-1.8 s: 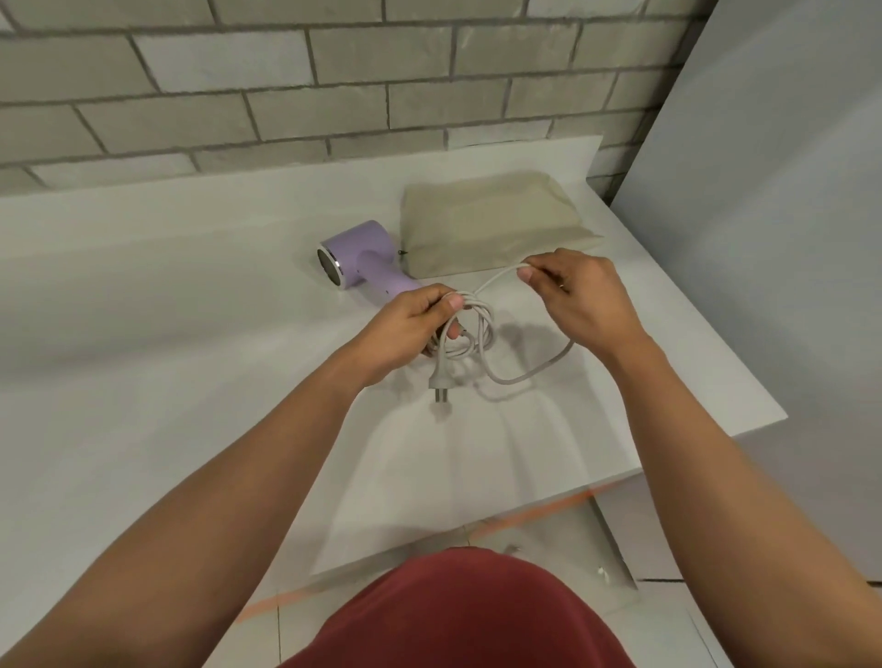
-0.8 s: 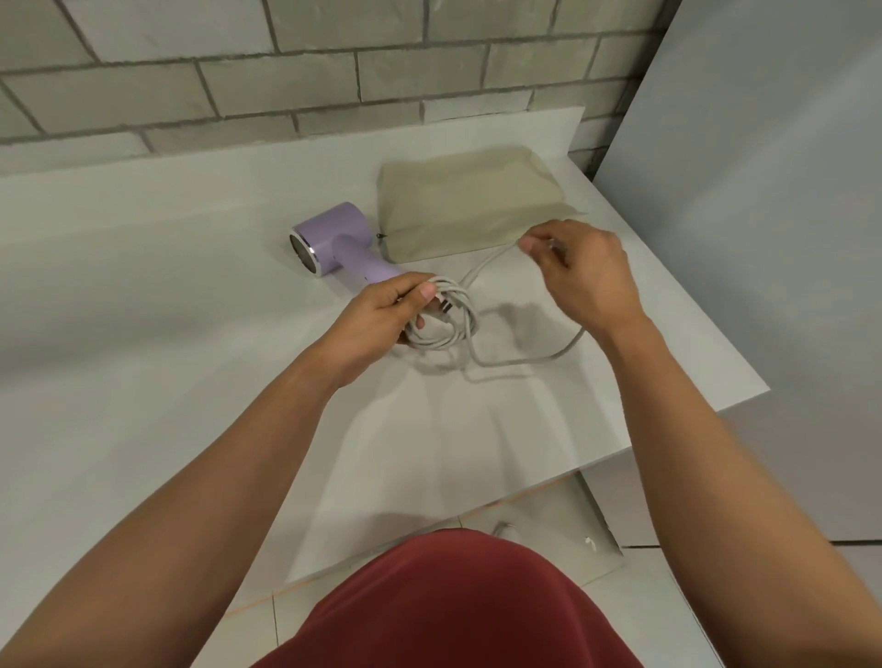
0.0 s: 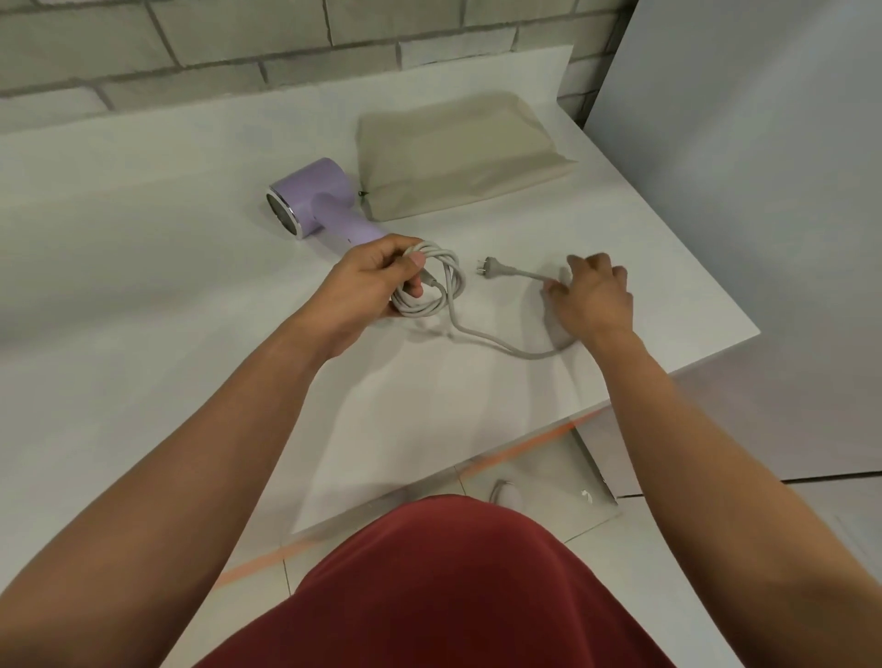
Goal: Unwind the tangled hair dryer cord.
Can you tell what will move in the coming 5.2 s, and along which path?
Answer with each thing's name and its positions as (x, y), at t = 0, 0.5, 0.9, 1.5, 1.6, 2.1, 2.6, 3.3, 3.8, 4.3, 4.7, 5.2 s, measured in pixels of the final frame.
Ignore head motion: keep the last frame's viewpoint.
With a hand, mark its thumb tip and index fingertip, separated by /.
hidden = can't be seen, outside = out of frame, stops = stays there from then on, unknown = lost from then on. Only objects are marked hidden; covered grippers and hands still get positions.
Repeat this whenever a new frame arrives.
purple hair dryer with grey cord: (427, 277) (439, 276) (447, 255) (435, 222) (434, 221) (431, 213) (428, 196) (403, 198) (410, 228) (396, 261) (379, 228) (420, 261)
left hand: (420, 252)/(434, 257) (433, 252)/(447, 251) (446, 239)/(463, 229) (423, 184)/(442, 196) (420, 182)/(438, 199) (407, 177)/(415, 178) (423, 197)/(425, 168) (395, 177)/(397, 170) (395, 236)/(409, 195) (389, 273)/(398, 277) (422, 260)/(379, 224) (394, 197)/(408, 241)
right hand: (553, 281)/(570, 271) (467, 297)/(463, 255) (463, 292)/(465, 276) (460, 253)/(464, 211) (457, 245)/(463, 212) (457, 227)/(450, 213) (459, 212)/(453, 202) (469, 244)/(457, 213) (468, 234)/(447, 207) (420, 257)/(411, 230) (425, 244)/(424, 206) (445, 249)/(452, 256)

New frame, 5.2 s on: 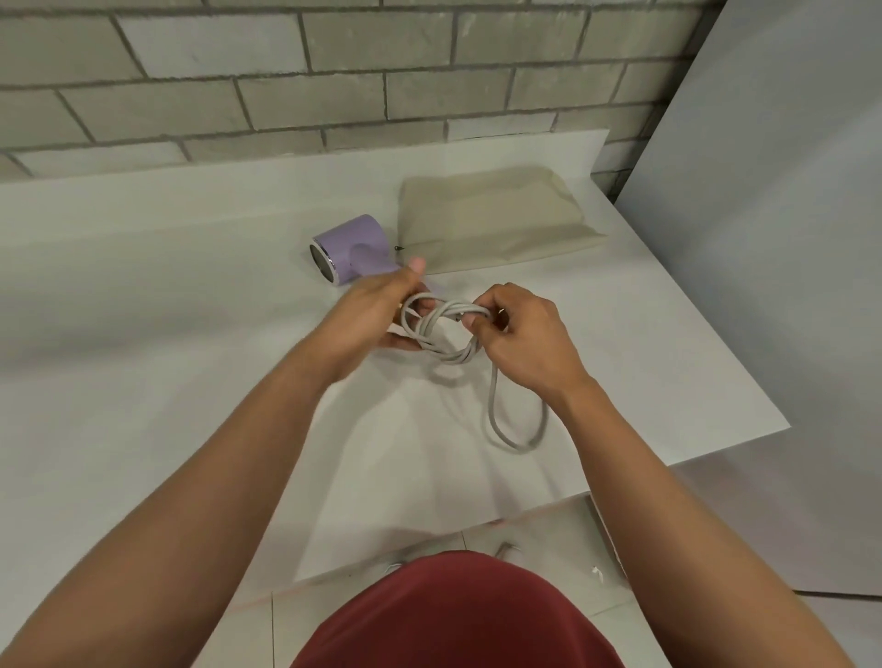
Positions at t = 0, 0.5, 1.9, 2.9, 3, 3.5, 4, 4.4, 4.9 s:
purple hair dryer with grey cord: (445, 325) (444, 334) (452, 329) (467, 324) (465, 326) (465, 325) (463, 337) (468, 338) (475, 346)
left hand: (427, 266)/(436, 306) (441, 294)/(439, 307) (406, 223)/(402, 230) (413, 243)/(410, 249) (416, 259)/(420, 254) (458, 274)/(457, 274) (435, 284)/(456, 232) (440, 267)/(442, 272) (373, 273)/(395, 266)
right hand: (471, 315)/(476, 323) (461, 315)/(446, 307) (462, 309)/(451, 304) (478, 304)/(464, 300) (478, 309)/(464, 304) (480, 310)/(463, 300) (475, 326)/(463, 324) (481, 323)/(462, 313) (484, 325)/(472, 315)

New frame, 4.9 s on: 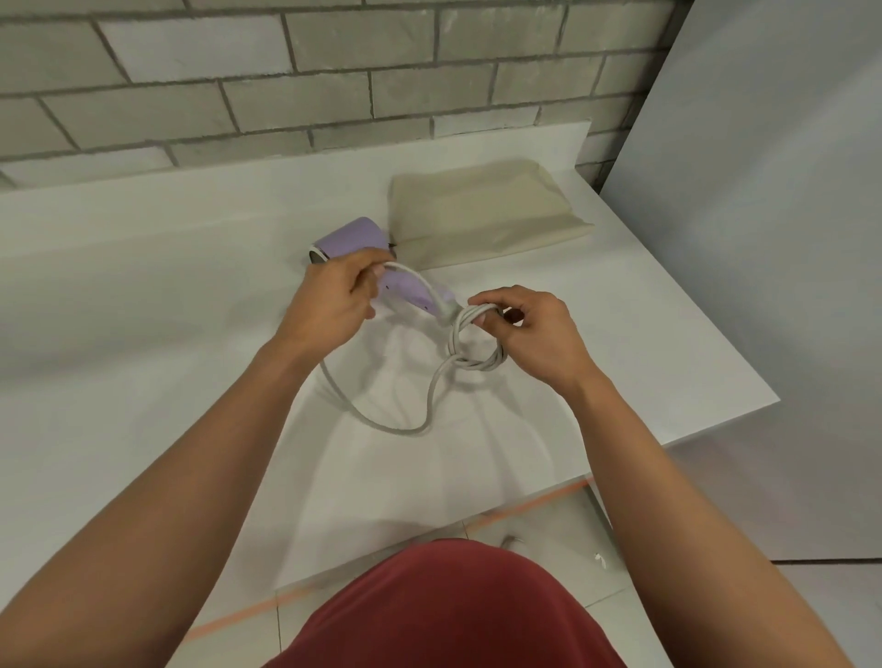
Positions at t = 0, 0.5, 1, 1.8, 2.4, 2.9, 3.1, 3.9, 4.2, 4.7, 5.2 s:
purple hair dryer with grey cord: (473, 335) (474, 330) (482, 344) (506, 326) (514, 316) (520, 306) (523, 301) (516, 319) (524, 306) (525, 303) (517, 315)
left hand: (370, 267)/(391, 260) (378, 358)/(388, 342) (437, 387)/(469, 353) (501, 341)/(486, 310) (490, 294)/(504, 303) (494, 288)/(509, 295) (499, 284)/(516, 289) (520, 302)/(504, 299) (519, 293)/(505, 289) (515, 286)/(501, 284) (519, 297)/(503, 294)
right hand: (481, 314)/(469, 304) (486, 306)/(487, 294) (480, 323)/(479, 308) (535, 335)/(523, 314) (539, 329)/(526, 303) (553, 304)/(543, 281) (559, 295)/(553, 273) (538, 293)/(533, 287) (558, 286)/(557, 284) (579, 276)/(578, 256) (541, 301)/(538, 286)

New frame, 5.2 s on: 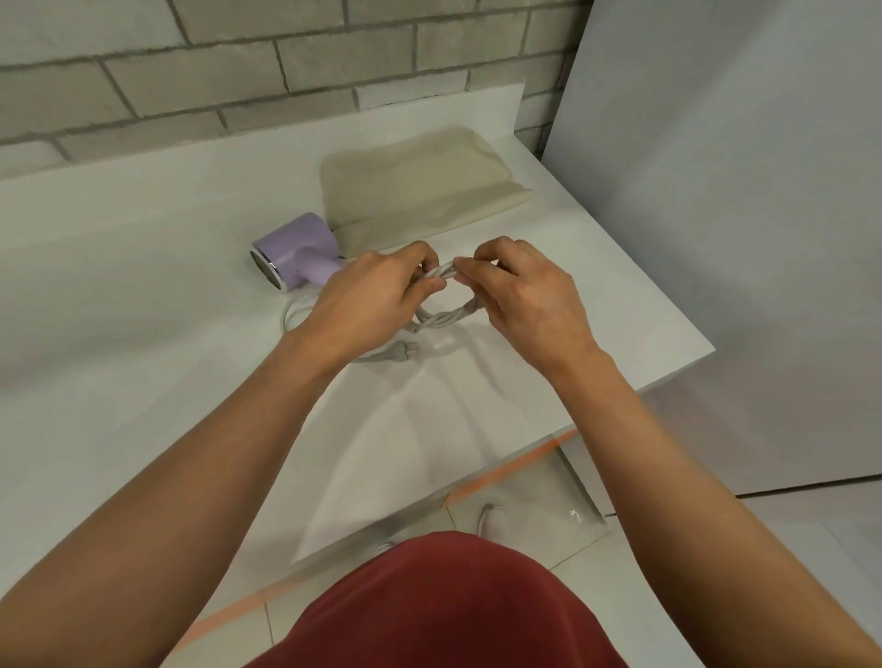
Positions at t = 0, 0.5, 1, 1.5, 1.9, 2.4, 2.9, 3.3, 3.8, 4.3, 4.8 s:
purple hair dryer with grey cord: (446, 293) (439, 303) (433, 294) (442, 288) (440, 273) (433, 275) (431, 267) (428, 258) (428, 270) (421, 278) (424, 287)
left hand: (445, 274)/(430, 273) (424, 287)/(414, 289) (421, 282)/(412, 282) (428, 273)/(418, 281) (427, 258)/(415, 261) (422, 259)/(410, 264) (415, 255)/(407, 258) (409, 237)/(409, 250) (401, 252)/(391, 288) (403, 253)/(401, 274) (400, 272)/(399, 293)
right hand: (470, 276)/(466, 261) (525, 257)/(519, 218) (485, 230)/(477, 224) (470, 252)/(448, 196) (456, 233)/(451, 235) (481, 227)/(461, 185) (477, 208)/(469, 206) (484, 204)/(468, 192) (464, 212)/(446, 208) (477, 227)/(452, 190) (466, 216)/(461, 214)

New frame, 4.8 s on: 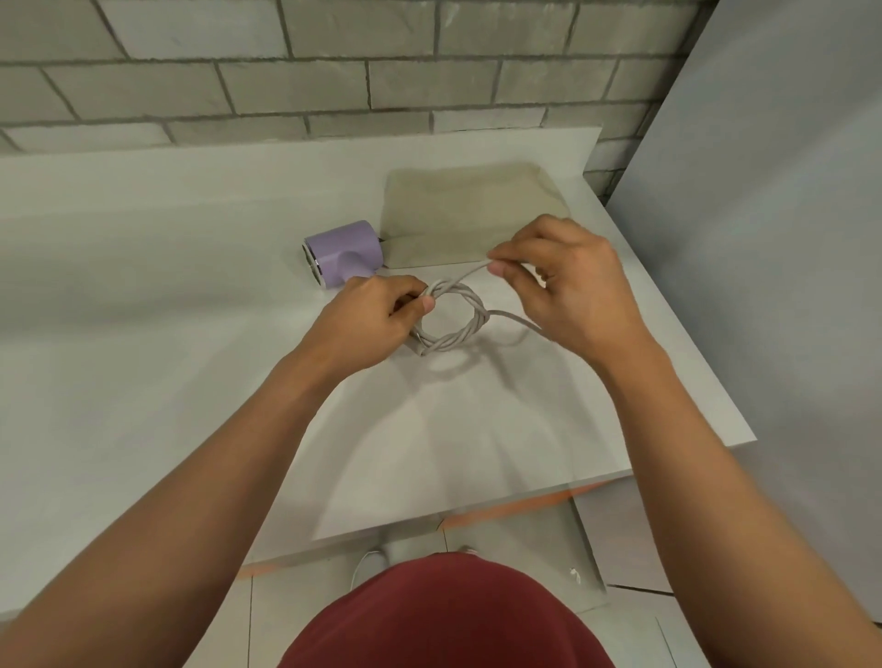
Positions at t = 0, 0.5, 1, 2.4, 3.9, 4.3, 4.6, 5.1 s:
purple hair dryer with grey cord: (448, 314) (443, 329) (425, 319) (427, 372) (427, 351) stops
left hand: (429, 295)/(424, 314) (431, 296)/(421, 320) (401, 296)/(395, 322) (410, 392)/(420, 369) (427, 331)/(425, 334) (435, 350)/(436, 336) (431, 318)/(428, 335) (422, 325)/(429, 340)
right hand: (501, 254)/(498, 250) (461, 305)/(452, 293) (485, 310)/(479, 307) (451, 349)/(441, 364) (495, 354)/(488, 345) (462, 356)/(455, 321) (455, 341)/(446, 335) (440, 346)/(452, 343)

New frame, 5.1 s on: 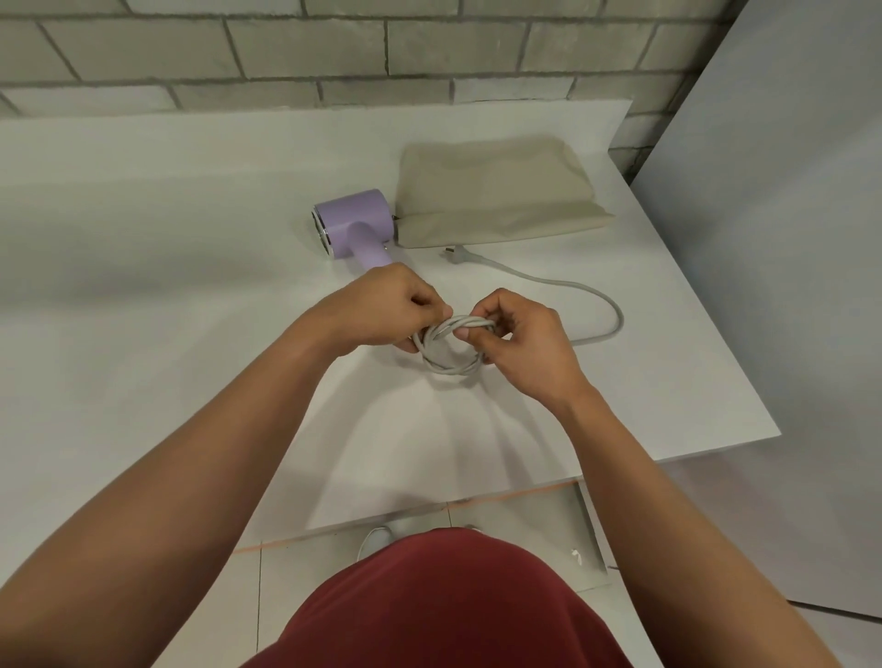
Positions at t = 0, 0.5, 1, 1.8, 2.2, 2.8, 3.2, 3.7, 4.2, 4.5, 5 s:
purple hair dryer with grey cord: (452, 342) (448, 334) (453, 332) (466, 319) (465, 328) (465, 338) (471, 326) (476, 310) (480, 312) (482, 301) (482, 309)
left hand: (443, 310)/(450, 325) (415, 265)/(417, 280) (451, 292)/(466, 298) (453, 280)/(460, 288) (411, 215)/(417, 225) (376, 228)/(391, 187) (447, 292)/(459, 294) (399, 208)/(414, 200) (454, 281)/(479, 266) (462, 254)/(468, 242) (401, 231)/(412, 190)
right hand: (461, 331)/(474, 329) (481, 334)/(465, 324) (481, 324)/(469, 311) (489, 314)/(480, 302) (484, 320)/(477, 305) (475, 334)/(469, 328) (481, 321)/(474, 317) (491, 293)/(481, 294) (489, 305)/(483, 305) (507, 292)/(488, 280) (504, 298)/(487, 284)

